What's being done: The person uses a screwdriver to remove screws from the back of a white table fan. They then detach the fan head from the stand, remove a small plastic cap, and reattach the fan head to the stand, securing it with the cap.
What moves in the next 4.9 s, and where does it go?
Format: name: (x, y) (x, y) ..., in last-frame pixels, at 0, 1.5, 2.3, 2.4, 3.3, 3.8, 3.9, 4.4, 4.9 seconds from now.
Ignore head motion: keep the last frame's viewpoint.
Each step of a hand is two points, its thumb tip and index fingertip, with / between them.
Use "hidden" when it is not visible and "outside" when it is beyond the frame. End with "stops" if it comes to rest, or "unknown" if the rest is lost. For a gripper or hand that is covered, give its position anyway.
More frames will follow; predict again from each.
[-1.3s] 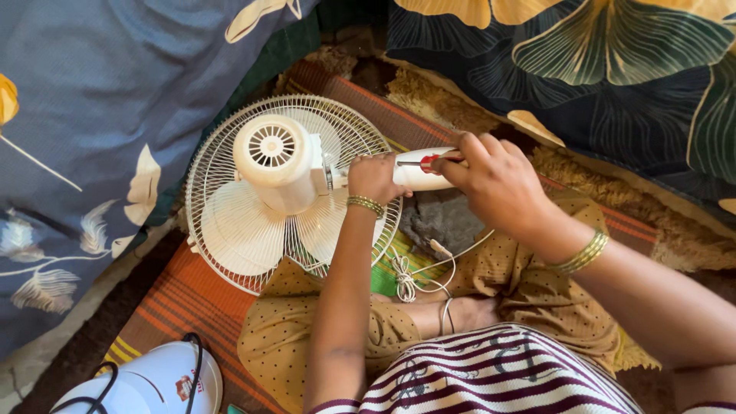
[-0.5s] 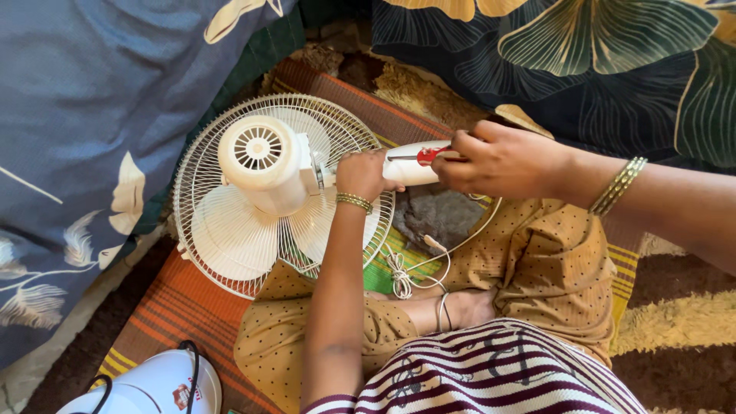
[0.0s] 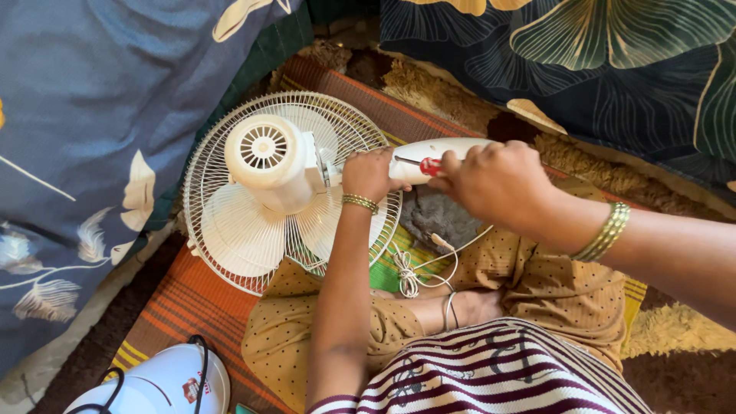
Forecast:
screwdriver with flag-pattern handle: (432, 167) (439, 147) (455, 156) (452, 152) (531, 139) (479, 144) (471, 145) (463, 150) (451, 152)
left hand: (411, 192)/(388, 150) (396, 196)/(386, 156) (384, 193)/(384, 153) stops
right hand: (437, 185)/(467, 169) (444, 130)/(463, 122) (447, 197)/(452, 159) (437, 191)/(464, 148) (640, 151)/(592, 166) (545, 141)/(517, 159) (534, 142)/(507, 159) (523, 153)/(495, 168) (503, 155)/(475, 168)

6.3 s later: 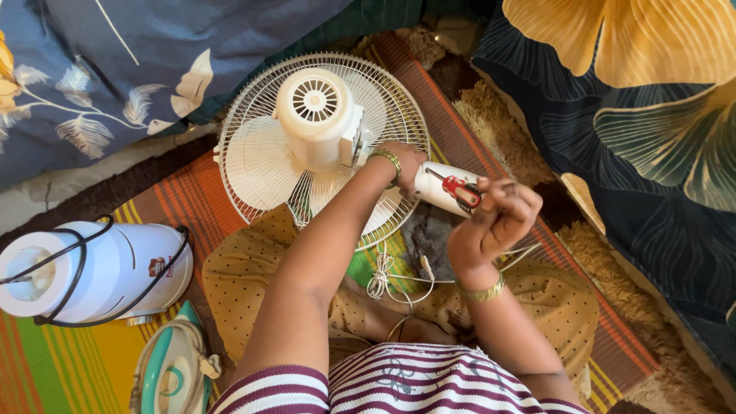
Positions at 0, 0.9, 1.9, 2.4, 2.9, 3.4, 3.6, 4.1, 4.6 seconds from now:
white table fan: (340, 149) (331, 147) (328, 174) (343, 143) (336, 144) stops
screwdriver with flag-pattern handle: (455, 187) (450, 209) (441, 229) (438, 202) (442, 180) (426, 169) (444, 179) (431, 179) (440, 186)
left hand: (402, 198)/(416, 171) (405, 196)/(420, 160) outside (406, 170)/(396, 166) (390, 159)/(387, 159) (392, 158)/(386, 163) (390, 159)/(386, 161) stops
right hand: (491, 201)/(492, 195) (463, 211)/(486, 208) (438, 246)/(468, 223) (445, 222)/(485, 222) (454, 199)/(492, 191) (442, 196)/(469, 154) (468, 194)/(492, 184) (440, 203)/(469, 168) (458, 224)/(461, 201)

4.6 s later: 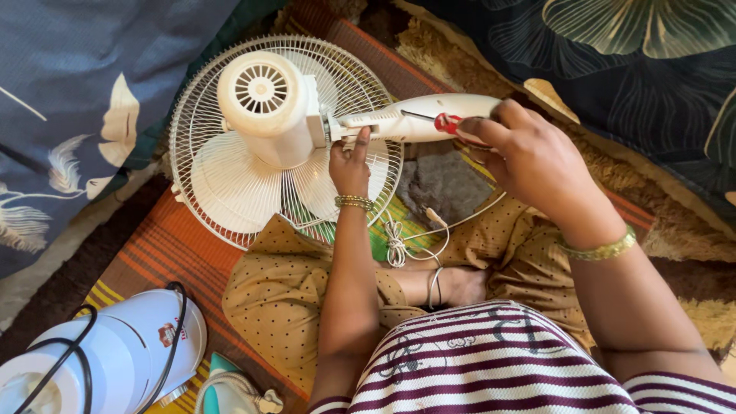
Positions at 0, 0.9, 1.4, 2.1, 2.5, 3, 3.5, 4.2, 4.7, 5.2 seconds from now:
screwdriver with flag-pattern handle: (449, 123) (445, 119) (459, 126) (503, 165) (470, 180) stops
left hand: (365, 128)/(355, 132) (379, 133)/(355, 131) (377, 131)/(353, 127) (381, 134)/(349, 127) stops
right hand: (475, 156)/(470, 132) (486, 151)/(457, 142) (504, 167)/(479, 162) (548, 184)/(521, 168) (500, 187)/(492, 176) (412, 164)/(413, 149) (429, 173)/(430, 159) (425, 151)/(434, 130) (422, 155)/(427, 141) (412, 174)/(416, 161)

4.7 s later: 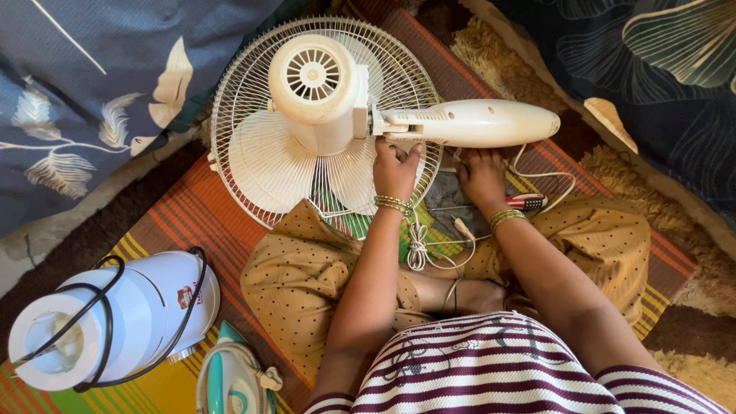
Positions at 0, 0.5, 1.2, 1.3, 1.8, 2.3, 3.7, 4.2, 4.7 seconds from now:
small white plastic cap: hidden (444, 175) (439, 213) (442, 212) (403, 170) (406, 164) hidden (405, 170) hidden
left hand: (419, 149)/(385, 131) (420, 146)/(388, 132) (420, 140)/(390, 135) (419, 141)/(391, 139) (391, 148)/(383, 151) (389, 151)/(389, 155) (404, 146)/(391, 151) (405, 155)/(385, 148) (406, 160)/(382, 154)
right hand: (458, 167)/(466, 153) (445, 185)/(453, 172) (441, 215)/(444, 214) (444, 210)/(446, 211) (404, 177)/(404, 165) (405, 171)/(406, 158) (401, 154)/(406, 146) (404, 155)/(405, 156) (406, 162)/(403, 158)

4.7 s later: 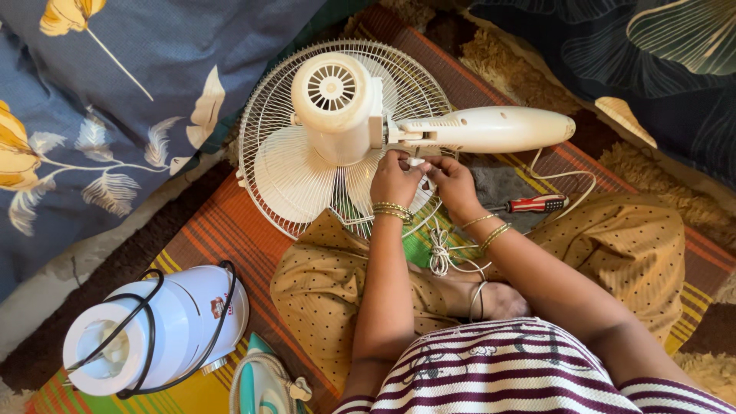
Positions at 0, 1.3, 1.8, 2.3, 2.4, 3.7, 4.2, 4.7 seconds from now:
small white plastic cap: hidden (426, 182) (428, 185) (425, 192) (420, 194) (427, 207) (452, 202) (450, 204)
left hand: (428, 167)/(404, 162) (421, 153)/(412, 159) (398, 150)/(394, 159) (397, 156)/(401, 169) (397, 155)/(398, 166) (416, 161)/(409, 177) (387, 162)/(378, 163) (429, 179)/(386, 163)
right hand: (427, 169)/(424, 165) (423, 167)/(426, 159) (426, 163)/(427, 162) (424, 172)/(430, 169) (419, 179)/(427, 170) (413, 186)/(408, 180) (443, 167)/(439, 177) (446, 167)/(436, 175)

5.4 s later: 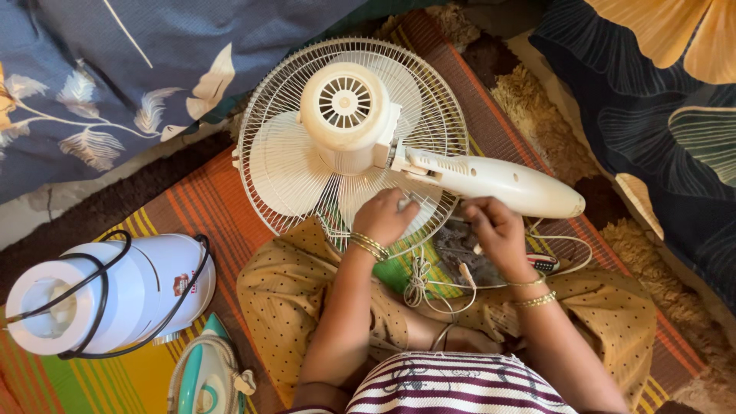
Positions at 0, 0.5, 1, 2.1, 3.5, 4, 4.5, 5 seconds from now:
white table fan: (370, 149) (367, 150) (362, 153) (348, 170) (353, 171) (367, 164) stops
small white plastic cap: (478, 248) (459, 238) (459, 238) (459, 238) (459, 238) (459, 238) hidden hidden
bolt with white plastic knob: (404, 204) (382, 186) (324, 179) (372, 257) (523, 262) (549, 348) (546, 384) hidden
left hand: (415, 204)/(403, 203) (383, 165)/(383, 169) (332, 162)/(302, 149) (358, 238)/(385, 220) (359, 208)/(333, 187) (431, 274)/(435, 250) (458, 293)/(456, 267) (466, 292)/(461, 264)
right hand: (469, 212)/(465, 208) (476, 200)/(490, 186) (445, 246)/(463, 186) (369, 274)/(379, 238) (532, 275)/(529, 253) (551, 349)/(544, 336) (526, 385)/(560, 378) (526, 368)/(517, 341)

